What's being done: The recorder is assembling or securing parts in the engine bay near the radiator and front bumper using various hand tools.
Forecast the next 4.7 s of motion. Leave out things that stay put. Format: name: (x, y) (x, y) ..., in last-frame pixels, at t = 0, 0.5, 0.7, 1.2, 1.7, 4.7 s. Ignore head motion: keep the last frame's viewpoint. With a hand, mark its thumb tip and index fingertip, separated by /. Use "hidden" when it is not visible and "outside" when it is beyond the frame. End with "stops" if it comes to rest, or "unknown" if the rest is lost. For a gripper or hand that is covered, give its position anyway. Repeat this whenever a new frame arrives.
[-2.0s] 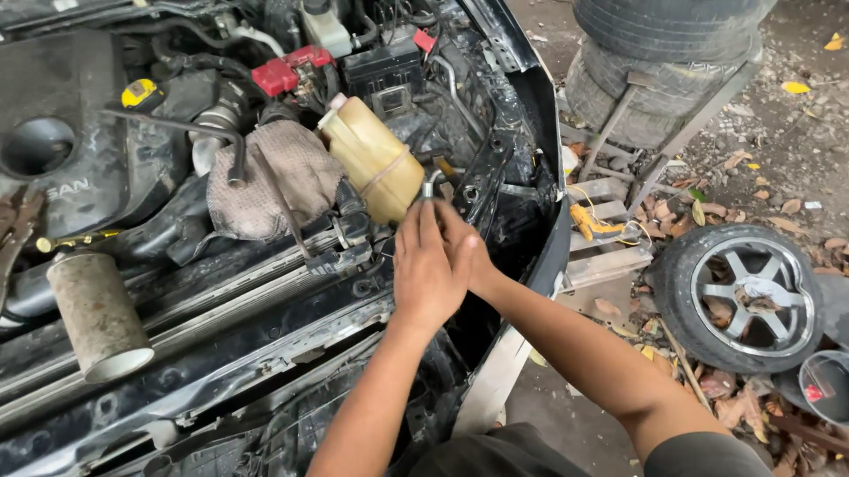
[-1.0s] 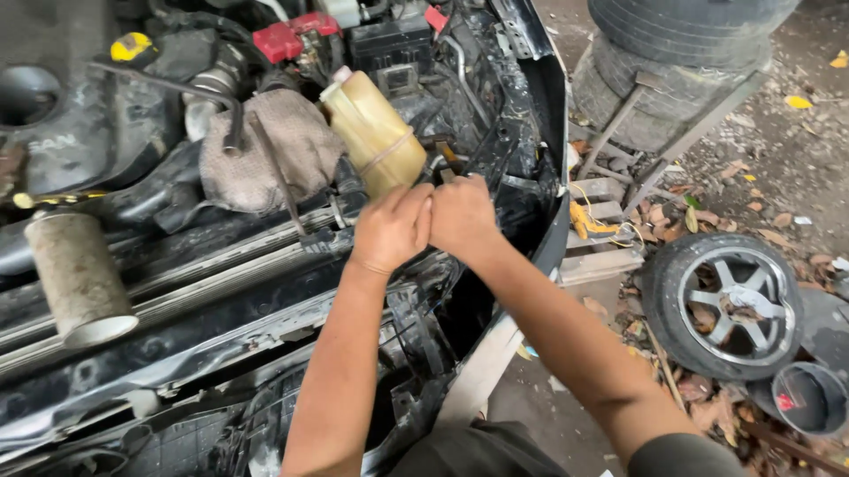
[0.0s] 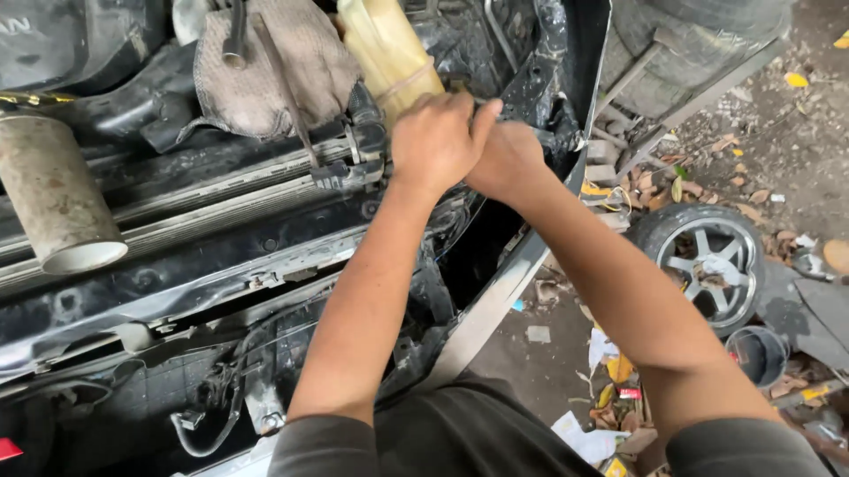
Y-shaped metal socket wrench: hidden hidden hidden hidden (444, 137) (478, 379)
left hand: (489, 88)/(458, 109) (460, 65)/(447, 86) (468, 66)/(452, 92) (457, 70)/(444, 97) (415, 113)/(411, 106) outside
right hand: (459, 149)/(475, 150) (462, 158)/(474, 164) (461, 156)/(470, 163) (462, 166)/(468, 169) (450, 156)/(466, 156) (441, 380)/(420, 368)

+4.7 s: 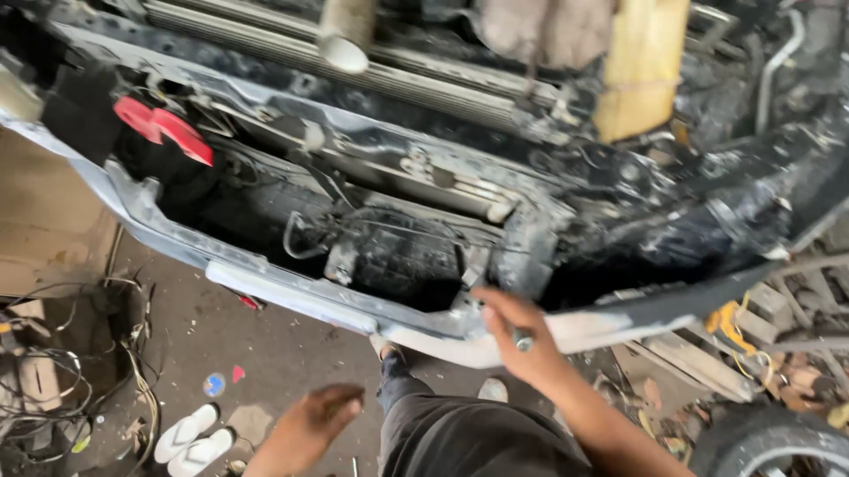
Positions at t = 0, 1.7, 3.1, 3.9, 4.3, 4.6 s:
Y-shaped metal socket wrench: (515, 334) (467, 121) (689, 171) (668, 170) (654, 172) (657, 174)
white and red plastic tub of hardware: hidden hidden (455, 225) (526, 150) stops
twist drill bit: hidden hidden (437, 217) (525, 110) hidden hidden
right hand: (486, 312)/(477, 291) (457, 118)/(459, 110) (685, 178)/(694, 169) (665, 155)/(664, 148) (653, 155)/(653, 152) (656, 156)/(654, 154)

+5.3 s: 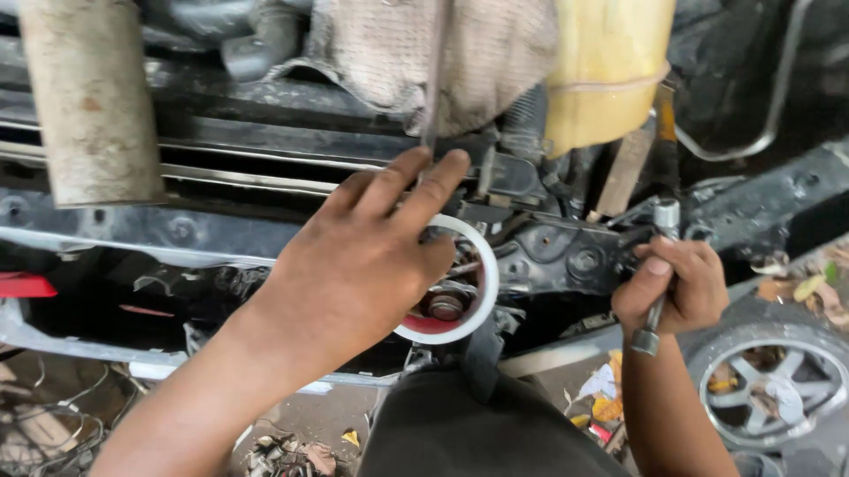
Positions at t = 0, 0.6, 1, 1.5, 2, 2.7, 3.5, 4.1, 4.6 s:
Y-shaped metal socket wrench: (659, 276) (652, 284) (642, 280) (648, 282) (646, 283) (651, 291) (646, 297) (642, 288) (641, 287)
left hand: (411, 260)/(420, 247) (410, 268)/(412, 259) (395, 300)/(402, 282) (403, 291)/(428, 276) (418, 272)/(414, 247) (423, 258)/(415, 245) (388, 311)/(380, 288) (440, 309)/(445, 297) (415, 300)/(404, 284)
right hand: (664, 250)/(658, 243) (658, 261)/(656, 252) (648, 264)/(647, 255) (653, 261)/(650, 249) (653, 259)/(650, 249) (658, 267)/(655, 257) (653, 272)/(651, 264) (649, 264)/(645, 253) (647, 264)/(645, 253)

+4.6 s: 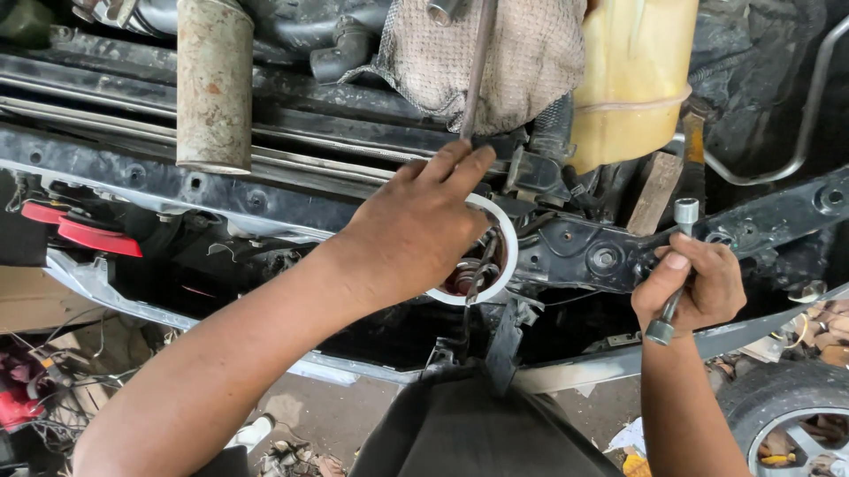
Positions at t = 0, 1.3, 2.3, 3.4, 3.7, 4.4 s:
Y-shaped metal socket wrench: (675, 273) (658, 271) (571, 293) (560, 307) (620, 376) outside
small metal bolt: hidden hidden hidden (453, 245) (421, 368) (565, 445)
left hand: (465, 249)/(455, 237) (436, 249)/(435, 237) (450, 237)/(443, 218) (448, 275)/(444, 252) (423, 375)/(419, 363) (543, 429)/(555, 416)
right hand: (681, 250)/(679, 241) (658, 249)/(657, 237) (554, 262)/(551, 260) (548, 283)/(545, 280) (593, 347)/(595, 340) (569, 473)/(595, 474)

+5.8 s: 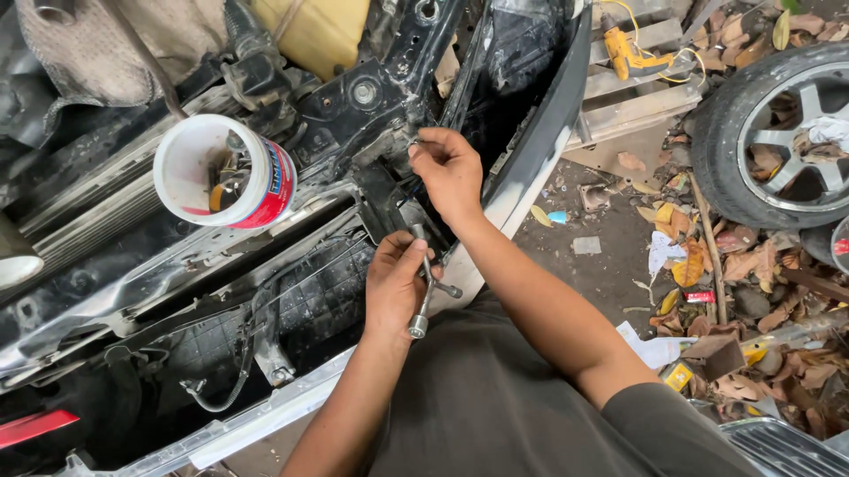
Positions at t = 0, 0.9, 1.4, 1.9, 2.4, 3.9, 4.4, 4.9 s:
Y-shaped metal socket wrench: (428, 277) (427, 283) (428, 281) (424, 279) (420, 272) (460, 246) (462, 199) (445, 196)
left hand: (419, 242)/(413, 239) (421, 244)/(418, 241) (421, 244)/(418, 242) (417, 242)/(414, 240) (411, 249)/(404, 237) (388, 260)/(394, 245) (453, 167)/(459, 177) (430, 155)/(444, 161)
right hand: (413, 150)/(418, 138) (413, 136)/(408, 143) (410, 137)/(402, 147) (406, 135)/(401, 147) (417, 145)/(403, 155) (496, 219)/(504, 233) (471, 198)/(462, 194) (437, 201)/(433, 179)

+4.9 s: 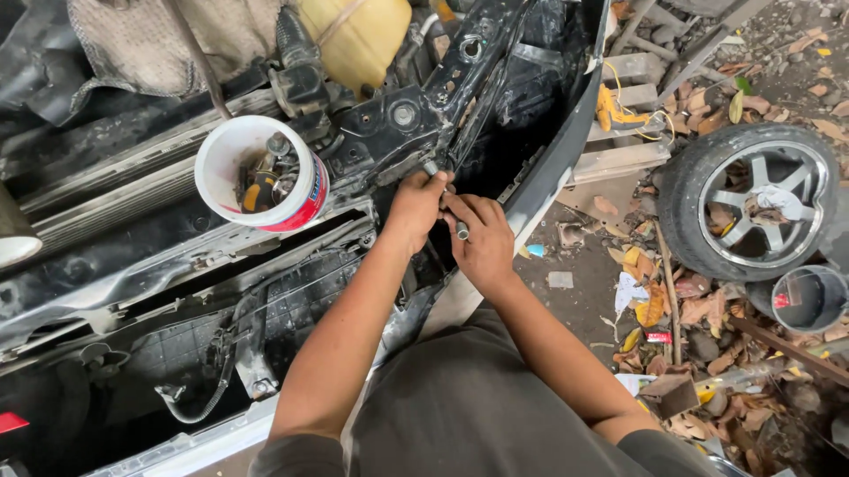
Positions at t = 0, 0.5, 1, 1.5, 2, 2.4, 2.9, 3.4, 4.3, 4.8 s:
left hand: (442, 172)/(454, 179) (443, 169)/(449, 180) (439, 167)/(450, 180) (442, 171)/(452, 183) (442, 171)/(454, 189) (438, 173)/(453, 186) (445, 177)/(454, 188) (444, 176)/(454, 190) (428, 174)/(438, 189) (435, 177)/(443, 193)
right hand: (449, 216)/(448, 194) (465, 205)/(452, 222) (476, 200)/(455, 214) (448, 207)/(452, 203) (447, 226)/(460, 210) (449, 207)/(446, 210) (481, 215)/(461, 230) (462, 222)/(461, 228) (463, 203)/(448, 202) (458, 202)/(448, 203)

